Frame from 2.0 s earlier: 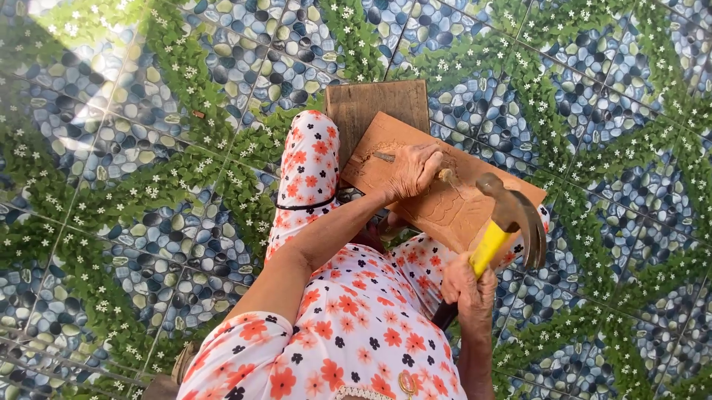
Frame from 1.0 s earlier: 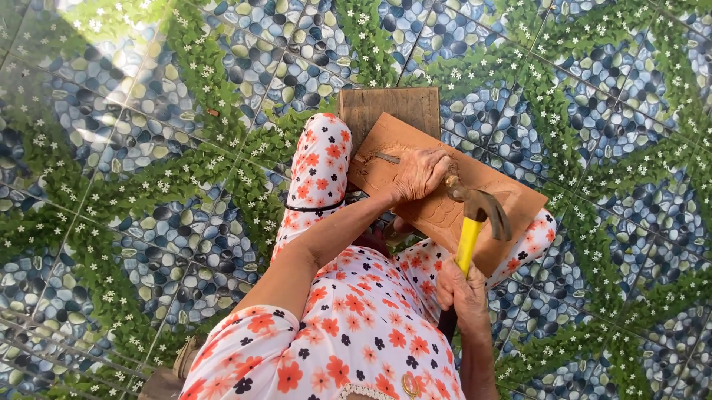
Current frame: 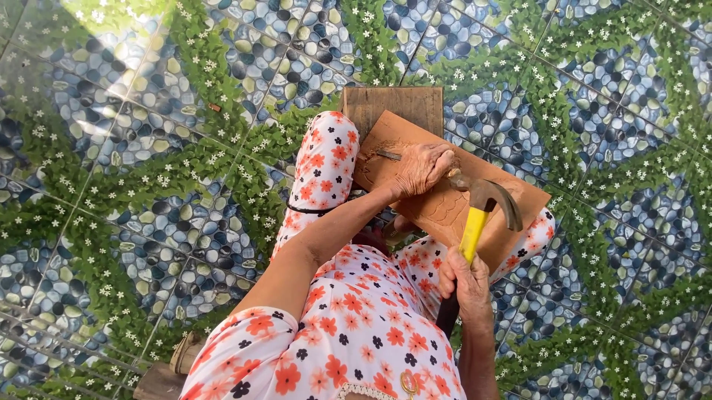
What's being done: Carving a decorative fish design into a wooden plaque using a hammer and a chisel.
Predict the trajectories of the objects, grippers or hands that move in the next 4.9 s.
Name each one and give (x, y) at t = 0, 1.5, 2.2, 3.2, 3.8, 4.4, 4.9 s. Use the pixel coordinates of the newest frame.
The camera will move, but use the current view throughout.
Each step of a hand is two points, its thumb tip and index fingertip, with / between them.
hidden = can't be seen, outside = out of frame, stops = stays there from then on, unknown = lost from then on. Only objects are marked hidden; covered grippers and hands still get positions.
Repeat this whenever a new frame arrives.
claw hammer with yellow and black handle: (471, 237) (525, 236) (537, 252) (521, 249) (548, 238) (557, 234) (487, 234)
left hand: (452, 152)/(444, 164) (445, 145)/(446, 153) (440, 174)/(436, 158) (397, 196)/(409, 178) (410, 209)/(415, 188) (426, 225)/(436, 192) (453, 179)/(458, 158)
right hand: (454, 252)/(451, 269) (500, 249)/(496, 273) (501, 242)/(514, 255) (493, 241)/(505, 249) (514, 239)/(525, 235) (523, 235)/(531, 226) (467, 243)/(458, 261)

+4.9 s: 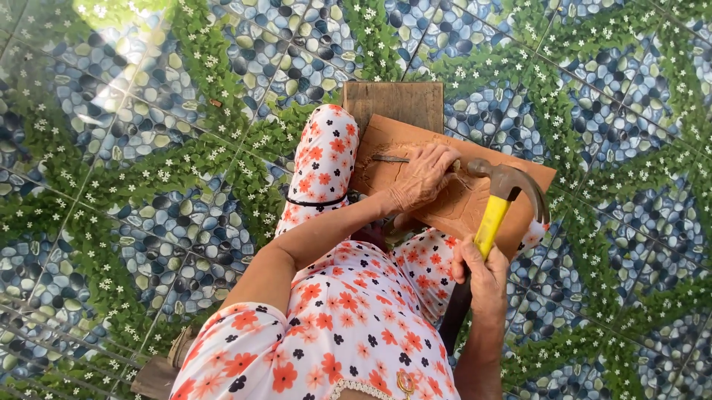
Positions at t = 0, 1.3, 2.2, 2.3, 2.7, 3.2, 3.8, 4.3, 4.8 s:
claw hammer with yellow and black handle: (487, 231) (493, 226) (495, 223) (527, 225) (501, 221) (523, 218) (518, 217) (511, 219) (506, 215)
wood-handled chisel: (417, 162) (413, 160) (411, 158) (412, 159) (412, 157) (410, 157) (410, 157) (409, 156) (404, 150)
left hand: (455, 177)/(460, 157) (445, 173)/(445, 158) (442, 170)/(441, 155) (442, 170)/(441, 156) (442, 169)/(440, 156) (441, 169)/(439, 157) (438, 166)/(439, 155) (456, 162)/(447, 158) (440, 141)/(428, 140)
right hand: (467, 240)/(458, 258) (487, 233)/(471, 254) (497, 228)/(474, 239) (531, 233)/(498, 240) (504, 226)/(479, 239) (528, 227)/(499, 237) (522, 224)/(493, 237) (484, 227)/(479, 244) (483, 226)/(480, 236)

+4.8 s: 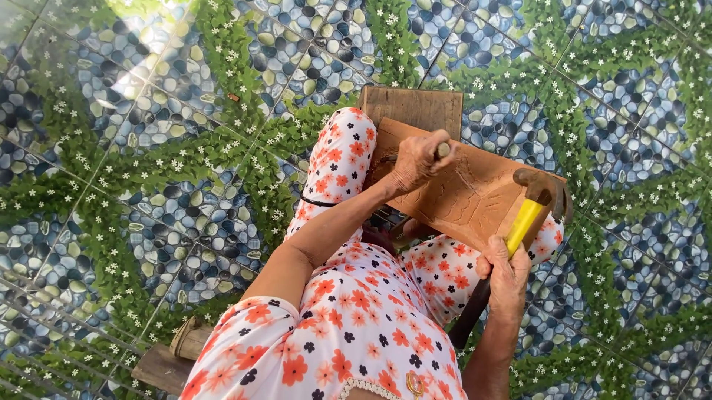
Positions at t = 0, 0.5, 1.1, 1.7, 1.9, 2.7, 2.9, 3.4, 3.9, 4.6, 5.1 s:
claw hammer with yellow and black handle: (520, 229) (520, 229) (494, 247) (509, 247) (498, 245) (482, 242) (533, 252) (541, 255) (524, 253) (490, 252) (501, 257)
wood-handled chisel: (421, 157) (426, 174) stops
left hand: (457, 151)/(444, 149) (476, 199)/(461, 181) (469, 192)/(460, 175) (455, 194)/(462, 171) (453, 186)/(462, 171) (449, 182)/(463, 170) (449, 183)/(462, 171) (442, 182)/(463, 172) (445, 182)/(460, 174) (451, 194)/(456, 172) (452, 192)/(457, 170)
right hand: (495, 239)/(492, 248) (495, 241)/(491, 252) (477, 266)/(471, 280) (492, 263)/(484, 286) (485, 262)/(478, 283) (473, 259)/(464, 279) (526, 269)/(501, 279) (534, 276)/(507, 280) (522, 267)/(497, 277) (502, 257)/(470, 269) (516, 263)/(480, 273)

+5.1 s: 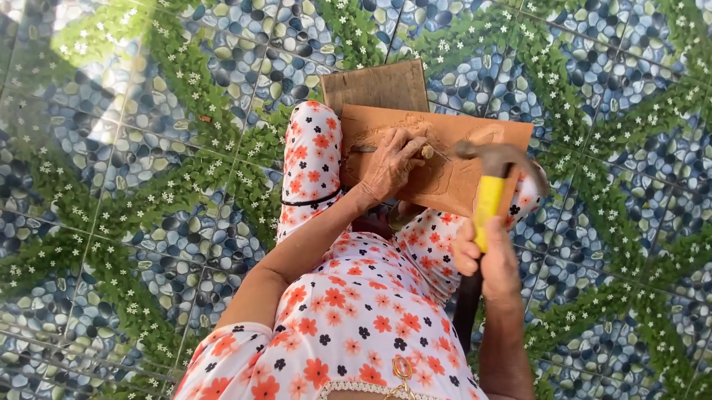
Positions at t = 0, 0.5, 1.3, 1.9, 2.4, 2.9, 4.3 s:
claw hammer with yellow and black handle: (485, 216) (507, 216) (468, 216) (501, 213) (518, 211) (523, 215) (517, 210)
left hand: (426, 162)/(426, 139) (426, 162)/(425, 140) (428, 161)/(426, 139) (427, 162)/(425, 140) (426, 162)/(424, 139) (426, 162)/(425, 138) (446, 145)/(430, 148)
right hand: (500, 218)/(468, 236) (521, 220)/(487, 235) (480, 216)/(457, 238) (516, 217)/(484, 234) (534, 217)/(496, 233) (538, 223)/(502, 237) (483, 207)/(514, 210)

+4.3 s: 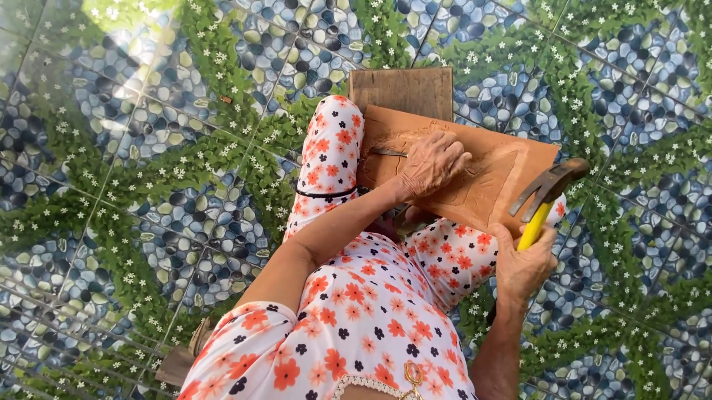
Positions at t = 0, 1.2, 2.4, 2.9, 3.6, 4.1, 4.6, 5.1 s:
claw hammer with yellow and black handle: (532, 230) (550, 259) (472, 229) (496, 227) (499, 232) (486, 232) stops
wood-handled chisel: (416, 154) (412, 164) (413, 160) (403, 169) (418, 131) (383, 109) (401, 126) (414, 129)
left hand: (470, 156)/(453, 157) (452, 165)/(447, 167) (438, 139)/(440, 131) (437, 197)/(435, 176) (445, 154)/(431, 133) (420, 110)/(399, 116) (433, 128)/(415, 134) (440, 136)/(425, 131)
right hand: (498, 222)/(528, 229) (518, 254)/(519, 257) (464, 232)/(460, 258) (487, 236)/(479, 250) (487, 241)/(480, 248) (468, 241)/(464, 239) stops

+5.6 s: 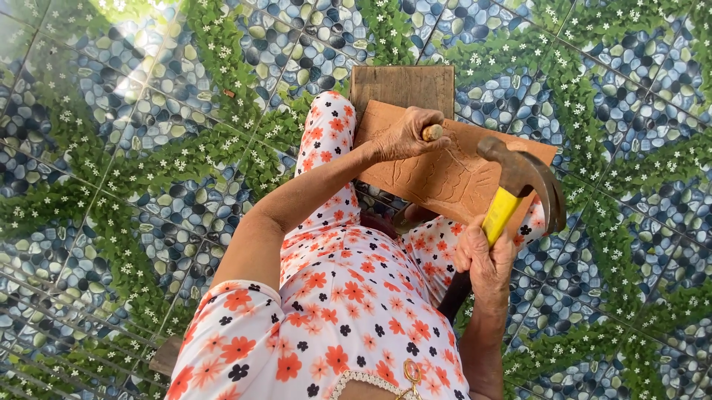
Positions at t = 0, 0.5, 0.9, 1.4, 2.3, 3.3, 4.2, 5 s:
claw hammer with yellow and black handle: (496, 219) (502, 207) (513, 209) (504, 203) (524, 229) (532, 167) (531, 135) (442, 169)
wood-handled chisel: (424, 134) (422, 139) (422, 139) (423, 124) (333, 179) (347, 165) (366, 166) (353, 136)
wooden plaque with carved fish: (453, 169) (453, 169) (453, 169) (453, 169) (451, 164) (442, 131) (438, 114) (439, 113)
left hand: (444, 138)/(433, 134) (443, 142)/(434, 140) (441, 143)/(437, 138) (448, 133)/(433, 128) (364, 183)/(372, 160) (380, 153)/(380, 134) (394, 149)/(391, 129) (376, 146)/(362, 142)
right hand: (473, 229)/(467, 231) (477, 215)/(470, 227) (495, 217)/(481, 233) (488, 210)/(482, 241) (507, 219)/(513, 230) (511, 171)/(518, 175) (512, 135)/(520, 135) (437, 164)/(430, 170)

